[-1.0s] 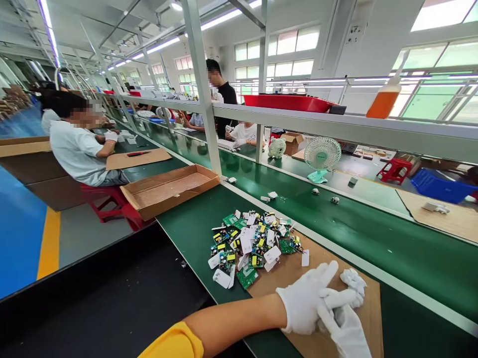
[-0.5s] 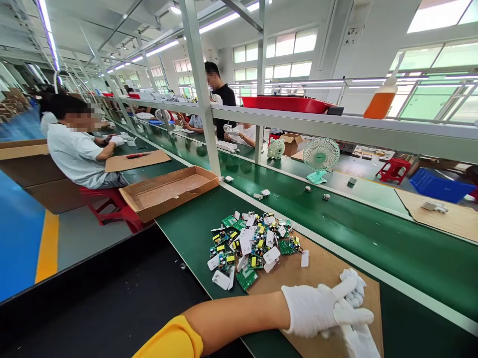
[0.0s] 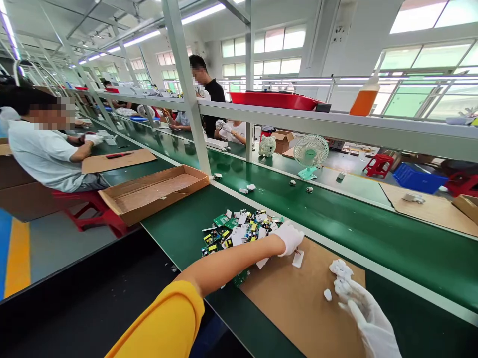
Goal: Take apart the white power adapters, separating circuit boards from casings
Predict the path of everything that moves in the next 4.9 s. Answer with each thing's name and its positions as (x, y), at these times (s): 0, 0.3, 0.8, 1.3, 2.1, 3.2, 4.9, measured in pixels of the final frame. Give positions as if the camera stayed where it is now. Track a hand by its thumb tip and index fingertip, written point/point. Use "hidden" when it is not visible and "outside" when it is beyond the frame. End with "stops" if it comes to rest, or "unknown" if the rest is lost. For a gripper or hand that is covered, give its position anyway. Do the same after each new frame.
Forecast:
circuit board with wired white plug cover: (293, 247) (307, 295) (305, 294) (313, 279) (312, 282) (314, 287) (319, 298)
left hand: (290, 250)/(298, 241) (305, 304)/(315, 272) (304, 309)/(301, 284) (316, 294)/(318, 276) (316, 296)/(320, 272) (319, 302)/(321, 277) (323, 316)/(328, 288)
right hand: (344, 298)/(345, 284) (328, 297)/(327, 288) (330, 284)/(331, 296) (330, 276)/(325, 280) (324, 282)/(324, 276) (322, 287)/(320, 280) (326, 285)/(313, 286)

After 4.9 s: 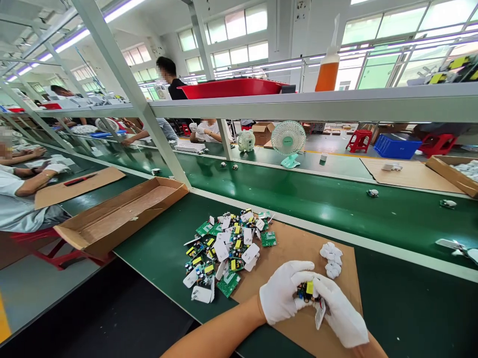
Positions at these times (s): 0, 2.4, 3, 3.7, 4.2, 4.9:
circuit board with wired white plug cover: (308, 291) (297, 272) (297, 269) (296, 266) (297, 267) (303, 270)
left hand: (316, 306)/(317, 277) (309, 293)/(303, 263) (310, 289)/(301, 262) (307, 287)/(298, 256) (306, 287)/(300, 252) (308, 288)/(307, 262)

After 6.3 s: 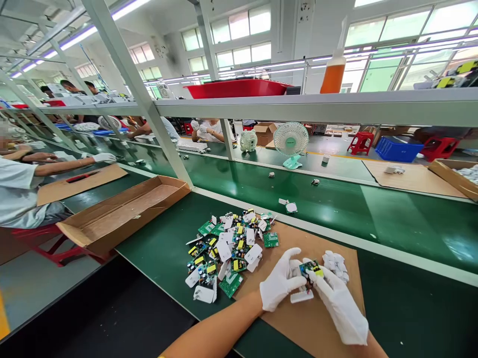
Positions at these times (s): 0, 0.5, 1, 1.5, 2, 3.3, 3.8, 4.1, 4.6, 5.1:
left hand: (310, 282)/(303, 252) (311, 272)/(306, 259) (309, 273)/(306, 258) (312, 285)/(313, 275) (313, 285)/(312, 263) (312, 284)/(313, 269) (315, 289)/(309, 265) (318, 287)/(310, 263) (313, 274)/(312, 266) (312, 280)/(305, 260)

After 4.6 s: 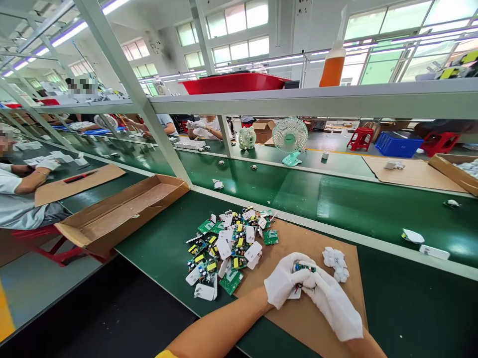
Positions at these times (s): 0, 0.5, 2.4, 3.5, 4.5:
circuit board with wired white plug cover: (304, 271) (313, 266) (303, 267) (310, 285) (300, 267)
left hand: (314, 271)/(312, 263) (313, 277)/(305, 256) (299, 257)/(308, 250) (310, 274)/(320, 261) (298, 254)/(308, 261)
right hand: (312, 273)/(304, 266) (315, 268)/(310, 263) (335, 254)/(331, 247) (324, 260)/(320, 252) (309, 269)/(302, 259)

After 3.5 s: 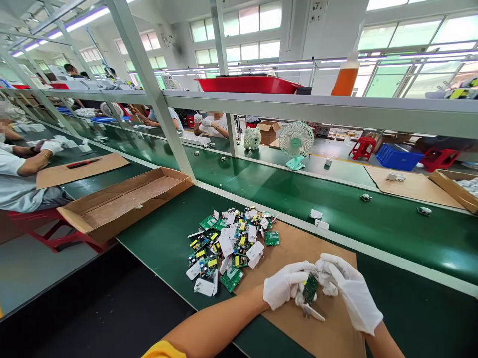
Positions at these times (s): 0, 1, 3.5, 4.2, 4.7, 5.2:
circuit board with wired white plug cover: (310, 287) (301, 268) (303, 266) (304, 270) stops
left hand: (312, 276)/(321, 265) (300, 256)/(310, 263) (293, 253)/(307, 273) (295, 254)/(315, 279) (300, 258)/(315, 278) (301, 259)/(315, 276)
right hand: (325, 264)/(321, 256) (310, 271)/(303, 261) (305, 266)/(301, 257) unknown

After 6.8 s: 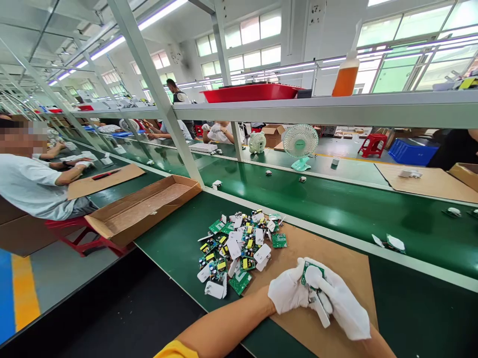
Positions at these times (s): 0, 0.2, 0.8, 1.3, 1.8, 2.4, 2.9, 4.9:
left hand: (305, 258)/(328, 281) (307, 261)/(323, 277) (308, 261)/(330, 283) (308, 263)/(323, 284) (312, 267)/(329, 286) (304, 257)/(333, 284) (307, 258)/(334, 284) unknown

